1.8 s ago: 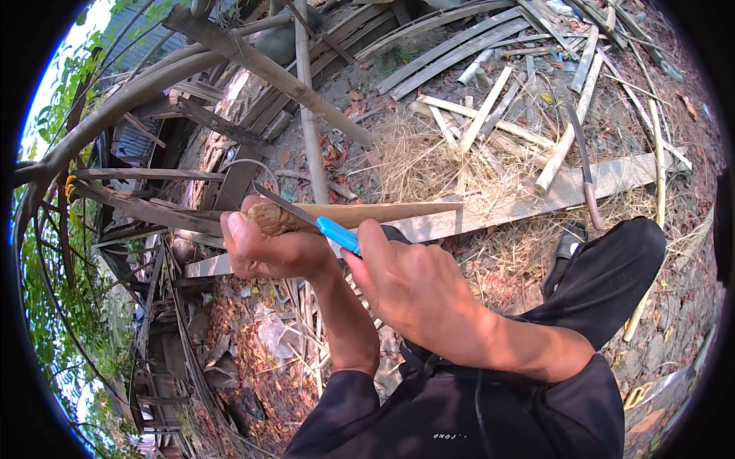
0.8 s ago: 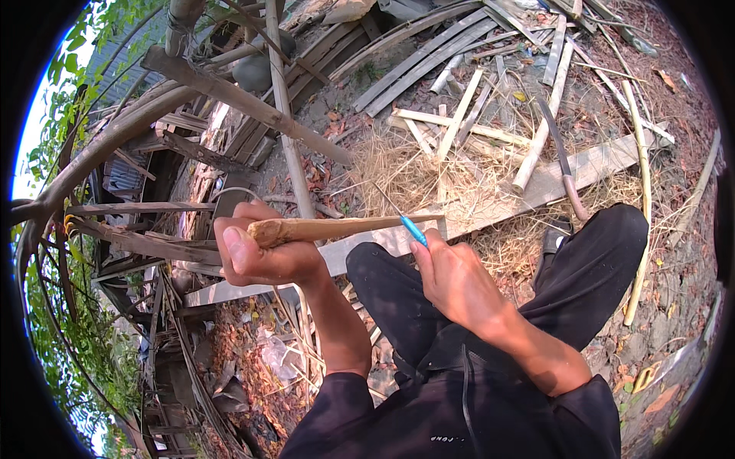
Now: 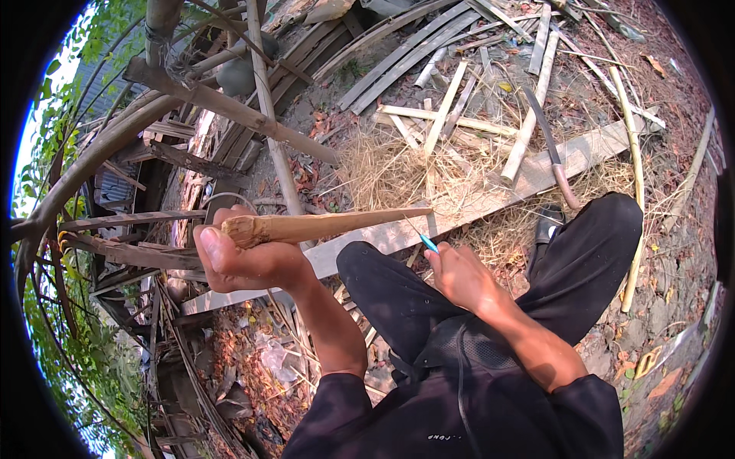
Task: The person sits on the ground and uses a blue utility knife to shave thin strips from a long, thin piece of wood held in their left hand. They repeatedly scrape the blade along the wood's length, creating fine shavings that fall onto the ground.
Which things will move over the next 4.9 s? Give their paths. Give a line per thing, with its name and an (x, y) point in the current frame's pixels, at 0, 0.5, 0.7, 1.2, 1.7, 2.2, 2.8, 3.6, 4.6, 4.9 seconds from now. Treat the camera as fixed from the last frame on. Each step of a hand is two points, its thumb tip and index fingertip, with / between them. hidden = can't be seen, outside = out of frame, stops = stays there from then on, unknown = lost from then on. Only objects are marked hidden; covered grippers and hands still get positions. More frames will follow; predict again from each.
long thin wooden strip: (327, 224) (320, 238) (335, 239) (332, 252) (335, 254) (337, 244) (328, 240) (329, 243) (325, 249) (329, 245)
blue-handled knife: (423, 238) (414, 240) (363, 234) (432, 237) (373, 255) (432, 236) (400, 226) (424, 231) (397, 225) (455, 237)
left hand: (203, 239)/(238, 249) (200, 254)/(230, 261) (213, 262)/(241, 258) (216, 273)/(248, 272) (222, 280)/(250, 270) (203, 271)/(234, 270) (185, 272)/(217, 269) (194, 279)/(222, 277) (185, 278)/(217, 273) (195, 276)/(223, 277)
right hand: (425, 255)/(436, 261) (419, 249)/(432, 255) (387, 267)/(404, 260) (438, 261)/(448, 267) (399, 282)/(418, 283) (427, 249)/(435, 253) (409, 246)/(421, 252) (426, 240)/(435, 243) (407, 236)/(420, 240) (447, 242)/(457, 247)

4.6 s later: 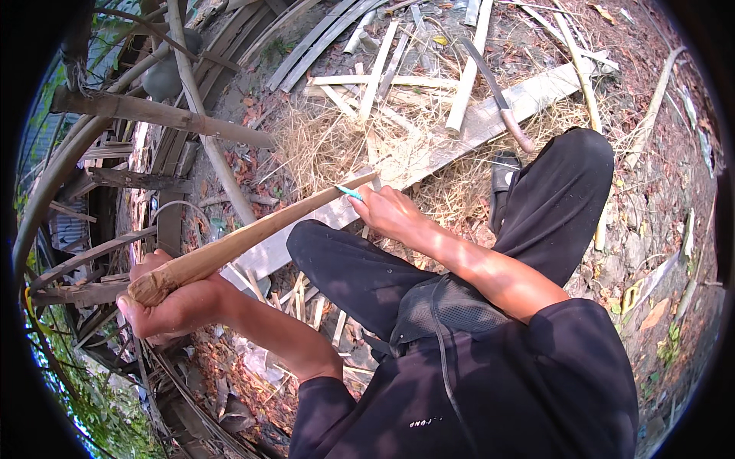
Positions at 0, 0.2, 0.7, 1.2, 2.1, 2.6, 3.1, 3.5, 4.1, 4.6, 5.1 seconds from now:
long thin wooden strip: (257, 232) (258, 225) (259, 232) (267, 237) (265, 235) (253, 247) (259, 245) (262, 252) (260, 258) (262, 239) (251, 232)
blue-handled knife: (342, 189) (408, 192) (387, 199) (354, 202) (356, 201) (309, 216) (400, 194) (385, 196) (371, 201) (385, 185) (382, 190)
left hand: (118, 303)/(149, 288) (124, 299)/(154, 290) (121, 311)/(153, 300) (137, 333)/(168, 323) (131, 320)/(165, 315) (138, 321)/(168, 314) (142, 332)/(171, 318) (159, 349)/(180, 326) (159, 355)/(181, 330) (132, 320)/(167, 308) (123, 310)/(152, 296)
right hand: (354, 200)/(370, 201) (401, 199)/(413, 203) (397, 207)/(408, 210) (365, 214)/(376, 214) (365, 211)/(377, 211) (337, 227)/(354, 225) (398, 204)/(411, 208) (394, 208)/(410, 216) (377, 221)/(393, 218) (390, 186)/(401, 189) (388, 191)/(398, 190)

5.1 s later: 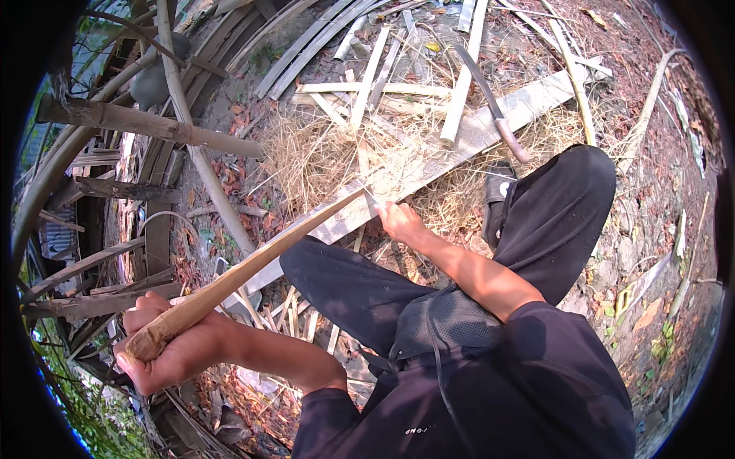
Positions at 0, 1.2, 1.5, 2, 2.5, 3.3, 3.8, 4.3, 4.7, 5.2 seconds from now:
long thin wooden strip: (249, 266) (235, 288) (241, 289) (248, 290) (243, 273) (249, 290) (242, 275) (237, 289) (234, 294) (241, 293)
blue-handled knife: (377, 205) (368, 227) (328, 243) (376, 214) (348, 215) (380, 208) (328, 211) (311, 241) (329, 232) (320, 222)
left hand: (123, 354)/(150, 336) (125, 354)/(164, 346) (135, 357)/(169, 340) (131, 361)/(170, 337) (121, 336)/(164, 331) (126, 351)/(172, 343) (125, 332)/(161, 334) (132, 343)/(172, 338) (134, 348)/(171, 340) (137, 354)/(179, 338)
right hand: (384, 207)/(393, 205) (360, 247)/(375, 242) (363, 255)/(374, 247) (383, 228)/(393, 227) (360, 239)/(371, 233) (390, 223)/(400, 226) (348, 232)/(359, 231) (343, 270)/(361, 268) (352, 260)/(368, 257) (346, 252)/(363, 248)

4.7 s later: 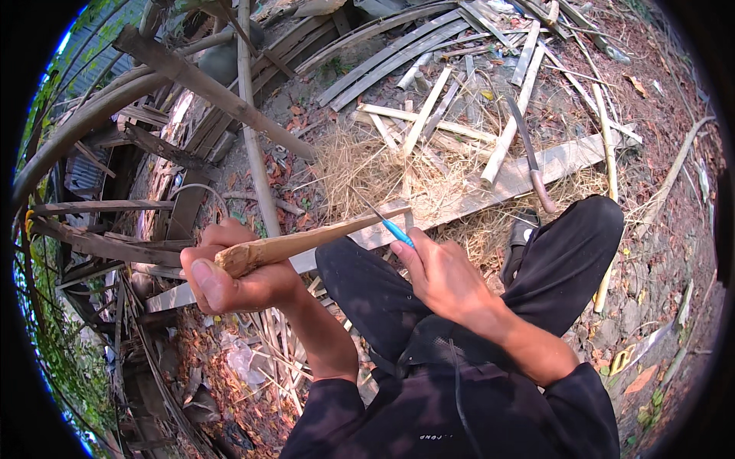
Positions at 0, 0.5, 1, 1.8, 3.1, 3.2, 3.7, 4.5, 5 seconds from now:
long thin wooden strip: (312, 238) (322, 236) (326, 234) (338, 251) (346, 261) (340, 260) (331, 274) (301, 271) (309, 271)
blue-handled knife: (386, 223) (378, 214) (366, 227) (432, 253) (365, 259) (406, 237) (417, 233) (370, 256) (396, 239)
left hand: (192, 256)/(229, 265) (200, 259)/(240, 264) (195, 248)/(230, 259) (211, 297)/(252, 282) (223, 323)/(249, 303) (218, 316)/(244, 301) (210, 331)/(236, 317) (214, 350)/(231, 331) (220, 363)/(236, 337)
right hand: (401, 249)/(412, 251) (395, 243)/(407, 246) (380, 249)/(397, 249) (429, 257)/(437, 258) (392, 280)/(405, 276) (410, 255)/(422, 259) (418, 245)/(429, 248) (392, 263)/(405, 264) (403, 256)/(420, 258)

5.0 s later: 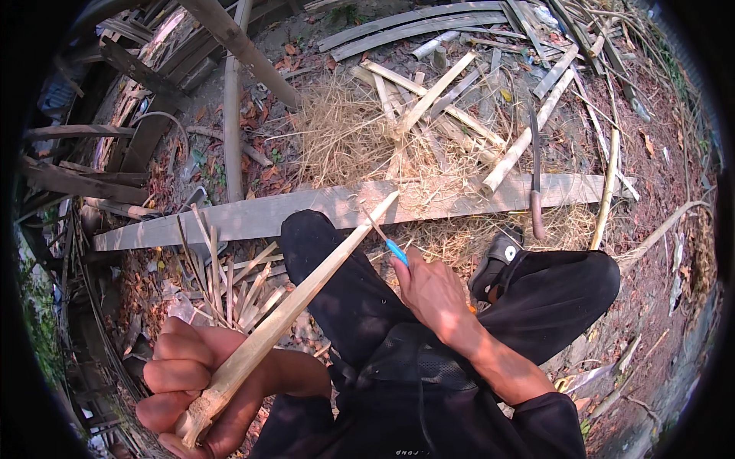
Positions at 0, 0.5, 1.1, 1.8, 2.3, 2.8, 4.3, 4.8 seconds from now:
long thin wooden strip: (294, 304) (275, 288) (287, 284) (275, 282) (293, 293) (291, 290) (401, 341) (403, 347)
blue-handled knife: (388, 242) (415, 227) (380, 208) (379, 219) (355, 237) (385, 211) (420, 248) (374, 278)
left hand: (191, 449)/(197, 396) (138, 388)/(165, 365) (164, 384)/(165, 379) (148, 374)/(172, 375) (157, 418)/(181, 392) (145, 397)/(169, 368) outside/(270, 421) outside/(285, 430)
right hand: (394, 266)/(410, 270) (415, 234)/(425, 245) (394, 224)/(402, 230) (394, 239)/(405, 241) (371, 250)/(384, 250) (394, 233)/(401, 241) (425, 263)/(431, 274) (405, 303)/(414, 303)

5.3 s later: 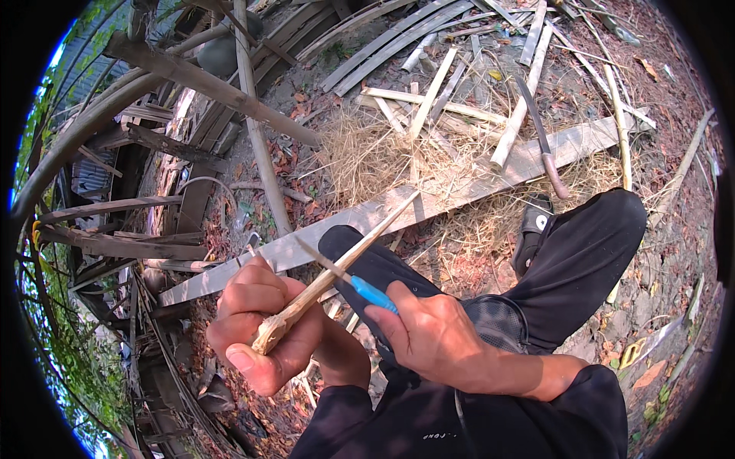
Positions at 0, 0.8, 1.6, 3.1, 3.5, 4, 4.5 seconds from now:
long thin wooden strip: (335, 270) (346, 267) (338, 249) (347, 253) (345, 239) (336, 232) (331, 251)
blue-handled knife: (354, 282) (415, 229) (412, 221) (403, 201) (400, 201) (441, 220) (403, 213)
left hand: (245, 354)/(264, 319) (230, 362)/(253, 332) (210, 329)/(239, 307) (216, 342)/(247, 317) (217, 315)/(246, 294) (184, 306)/(227, 287) (202, 336)/(223, 333)
right hand: (388, 304)/(408, 299) (420, 243)/(437, 254) (417, 232)/(429, 238) (413, 216)/(421, 219) (410, 213)/(417, 213) (442, 222)/(453, 223) (412, 231)/(425, 227)

